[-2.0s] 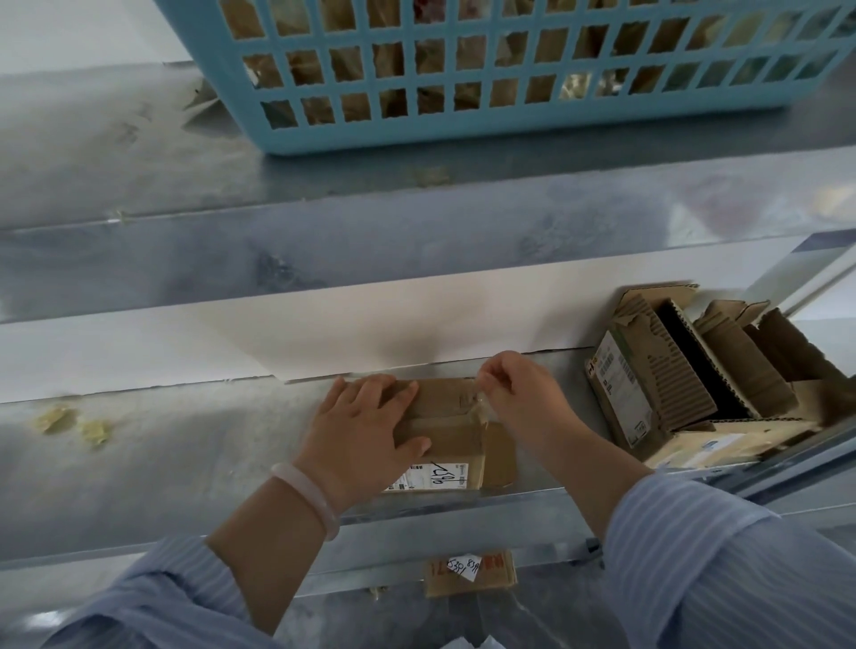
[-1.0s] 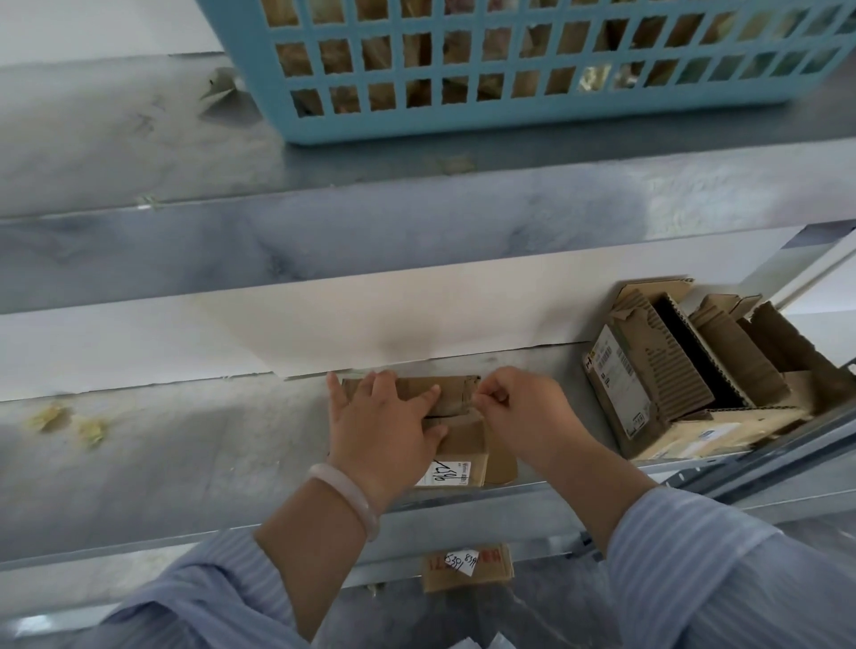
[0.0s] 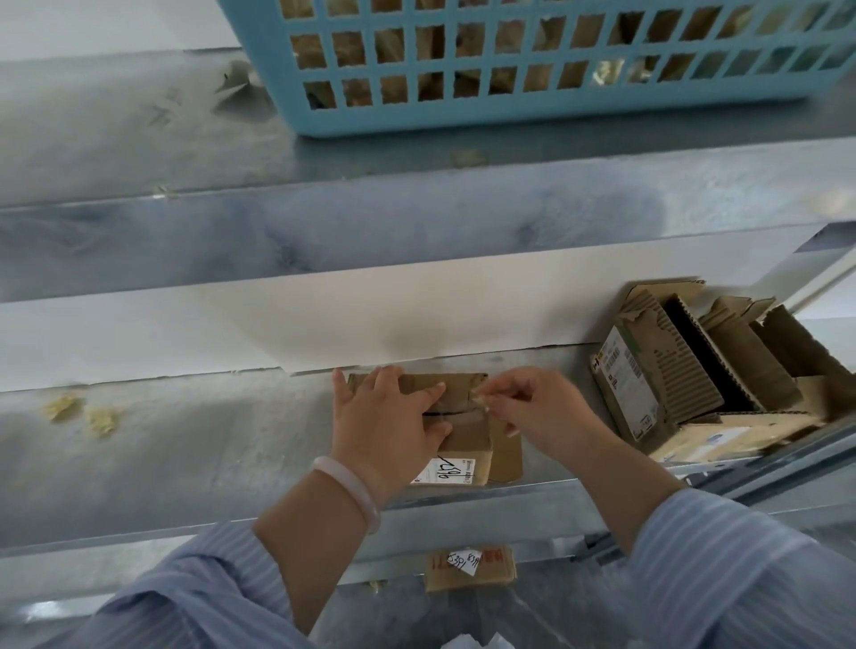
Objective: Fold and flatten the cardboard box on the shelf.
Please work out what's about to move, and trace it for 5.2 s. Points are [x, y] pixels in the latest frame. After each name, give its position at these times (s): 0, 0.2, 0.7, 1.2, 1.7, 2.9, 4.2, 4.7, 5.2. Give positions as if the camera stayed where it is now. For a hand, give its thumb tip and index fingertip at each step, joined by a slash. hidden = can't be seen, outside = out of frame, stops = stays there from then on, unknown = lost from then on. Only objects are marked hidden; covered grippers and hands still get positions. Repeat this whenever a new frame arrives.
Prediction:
small brown cardboard box with white label: [425, 428] [426, 428] [423, 427] [412, 424] [403, 426] stops
left hand: [452, 412]/[443, 373] [451, 415]/[444, 373] [439, 418]/[430, 393] [345, 413]/[351, 411] [347, 408]/[351, 394] [360, 401]/[351, 389] [344, 412]/[350, 421] [322, 411]/[320, 419] [330, 410]/[335, 416]
right hand: [482, 398]/[476, 395] [473, 404]/[465, 400] [449, 405]/[444, 391] [392, 426]/[374, 376] [378, 432]/[367, 403] [384, 432]/[385, 389] [376, 427]/[376, 404] stops

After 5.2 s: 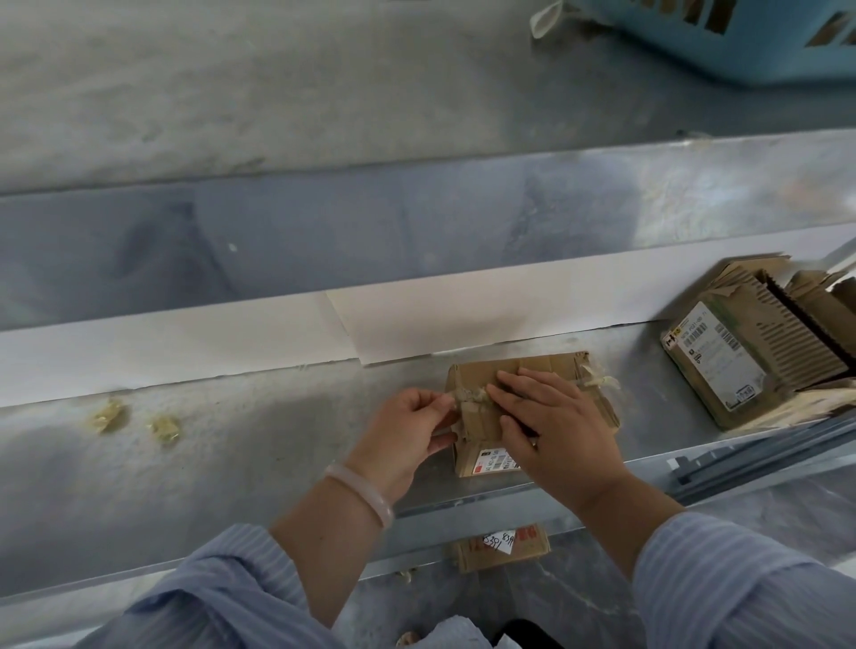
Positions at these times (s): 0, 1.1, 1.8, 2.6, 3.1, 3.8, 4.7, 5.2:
crumpled strip of yellowish packing tape: [598, 381] [598, 381] [598, 381] [598, 381] [561, 376] [577, 378] [585, 378] [615, 393]
left hand: [447, 399]/[454, 405] [466, 389]/[492, 384] [476, 404]/[477, 373] [487, 412]/[479, 380] [491, 410]/[478, 376] [494, 412]/[479, 377] [496, 411]/[504, 385] [497, 411]/[505, 385]
right hand: [505, 415]/[492, 391] [484, 392]/[485, 385] [481, 379]/[489, 385] [516, 386]/[514, 359] [566, 368]/[575, 377] [585, 377]/[580, 383] [584, 373]/[594, 371] [622, 389]/[628, 390]

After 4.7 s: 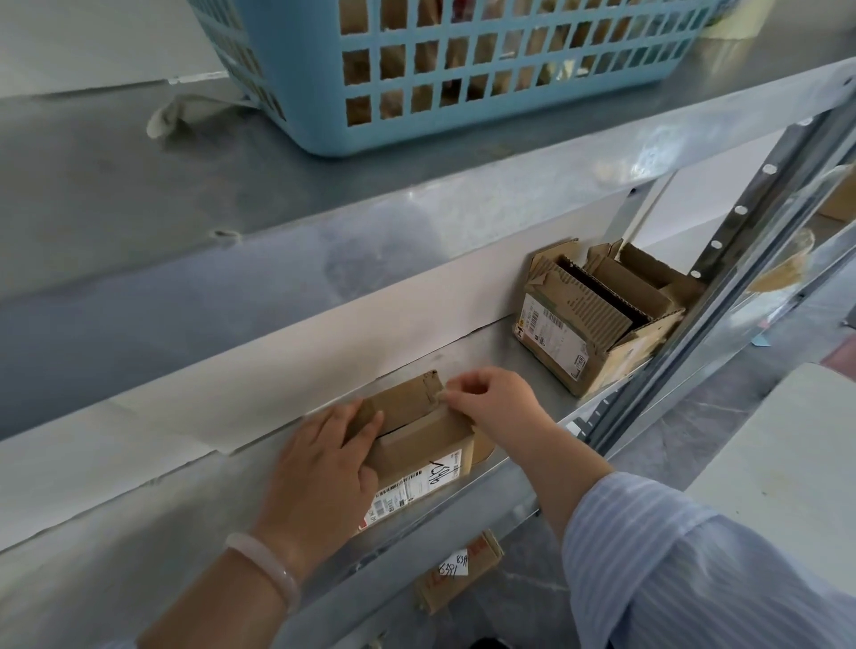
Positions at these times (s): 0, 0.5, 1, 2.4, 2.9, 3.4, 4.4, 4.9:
small brown cardboard box with white label: [404, 448] [405, 447] [403, 446] [404, 447] [403, 444] [404, 443] [400, 446] [360, 464]
crumpled strip of yellowish packing tape: [441, 396] [474, 400] hidden hidden hidden hidden [469, 376] [469, 376]
left hand: [359, 461]/[370, 428] [360, 461]/[371, 428] [356, 460]/[369, 424] [360, 451]/[374, 420] [371, 448]/[372, 419] [371, 447]/[372, 418] [374, 452]/[371, 414] [279, 466]/[281, 452]
right hand: [435, 393]/[447, 387] [477, 395]/[482, 394] [463, 391]/[445, 400] [449, 415]/[457, 418] [454, 418]/[455, 404] [452, 417]/[465, 415] [480, 372]/[485, 357] [426, 421]/[417, 412]

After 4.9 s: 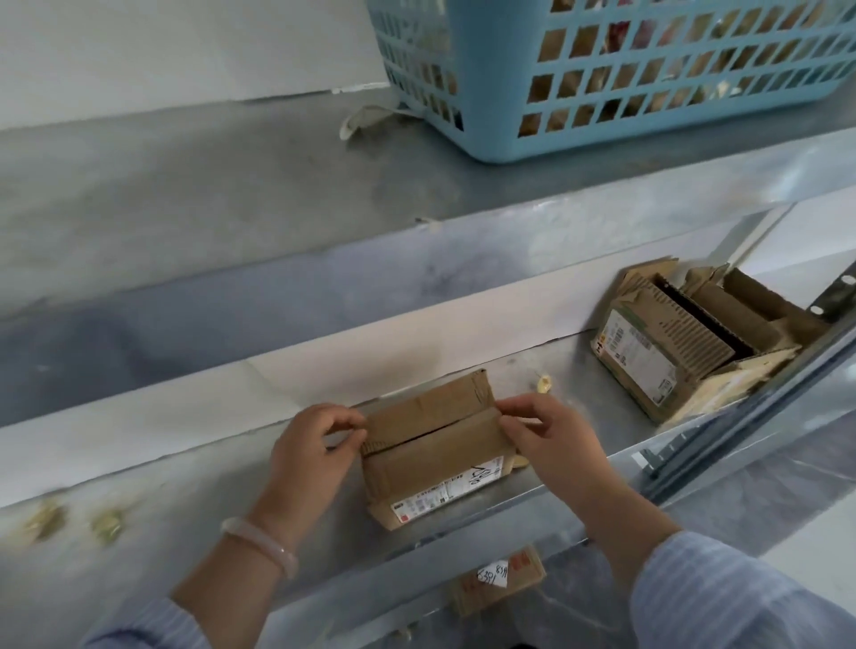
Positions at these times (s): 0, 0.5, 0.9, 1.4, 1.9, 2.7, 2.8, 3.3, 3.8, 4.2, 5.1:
left hand: [362, 436]/[366, 423] [366, 455]/[369, 418] [346, 398]/[340, 411] [387, 425]/[375, 412] [379, 423]/[371, 412] [372, 459]/[368, 447] [370, 458]/[368, 449] [365, 464]/[372, 448] [365, 465]/[365, 461] [358, 459]/[360, 456] [356, 452]/[348, 461]
right hand: [500, 418]/[494, 408] [484, 452]/[478, 418] [495, 465]/[498, 433] [491, 463]/[495, 416] [496, 470]/[497, 442] [425, 459]/[410, 416] [405, 468]/[405, 424] [401, 463]/[387, 421] stops

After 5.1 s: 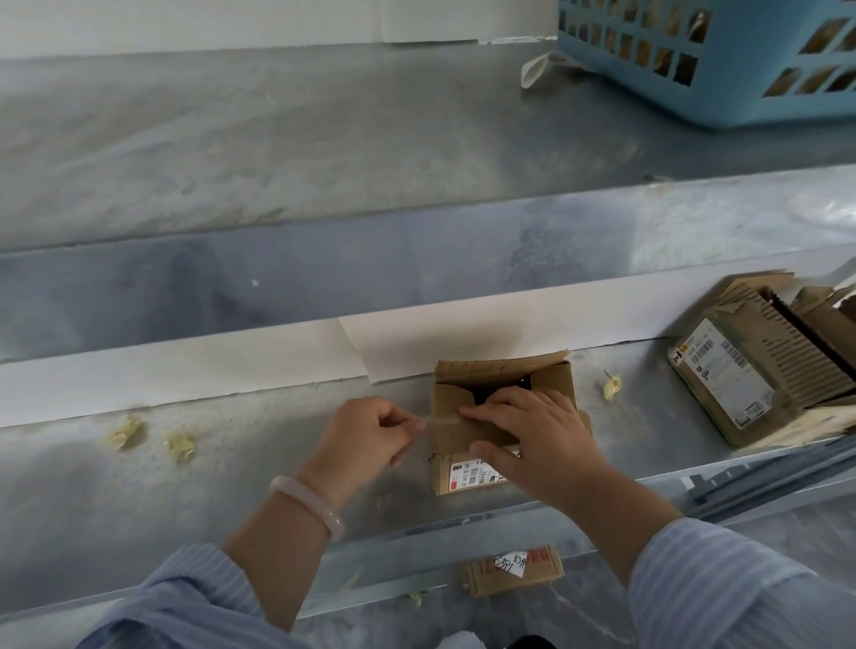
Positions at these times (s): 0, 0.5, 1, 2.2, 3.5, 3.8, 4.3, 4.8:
thin strip of clear tape: [436, 422] [473, 421] [476, 416] [520, 404] [491, 409] [495, 403] [527, 400] [558, 397]
left hand: [423, 421]/[415, 429] [470, 423]/[480, 420] [465, 420]/[481, 411] [484, 421]/[490, 390] [483, 422]/[488, 394] [481, 422]/[486, 393] [474, 427]/[474, 414] [471, 427]/[473, 411]
right hand: [469, 439]/[461, 401] [464, 427]/[461, 405] [485, 415]/[477, 415] [552, 407]/[546, 421] [494, 418]/[491, 416] [497, 397]/[510, 404] [514, 413]/[504, 407] [560, 388]/[562, 400]

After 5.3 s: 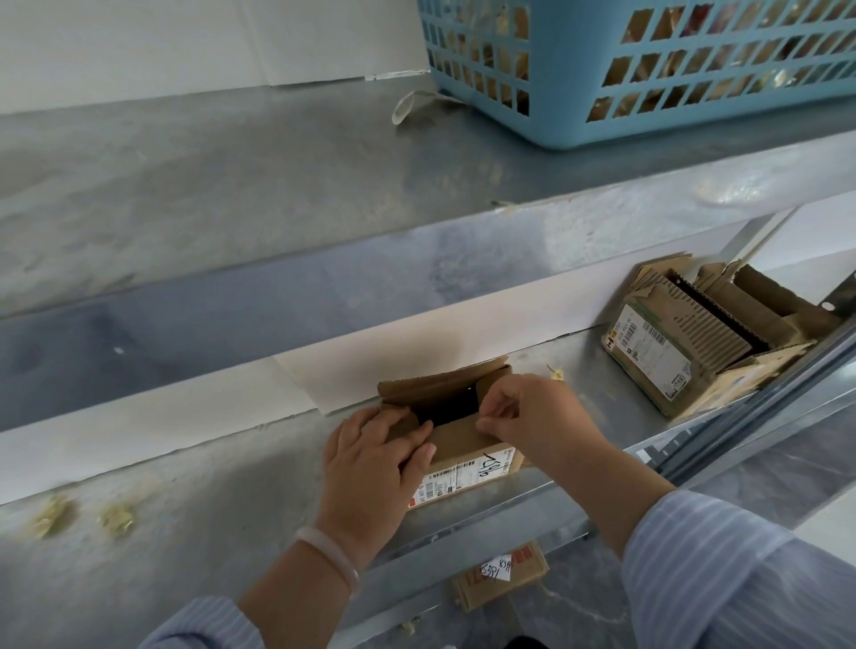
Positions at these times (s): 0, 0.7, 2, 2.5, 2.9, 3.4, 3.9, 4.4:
thin strip of clear tape: [510, 398] [521, 397] [497, 415] [509, 411] [518, 409] [529, 405] [541, 430] [559, 374]
left hand: [423, 443]/[424, 428] [421, 445]/[423, 431] [424, 444]/[426, 432] [429, 435]/[431, 397] [432, 436]/[432, 401] stops
right hand: [479, 423]/[481, 413] [533, 392]/[512, 389] [505, 409]/[501, 414] [498, 413]/[487, 416] [512, 395]/[507, 397] [541, 397]/[536, 399] [515, 403]/[533, 409] [570, 383]/[563, 376]

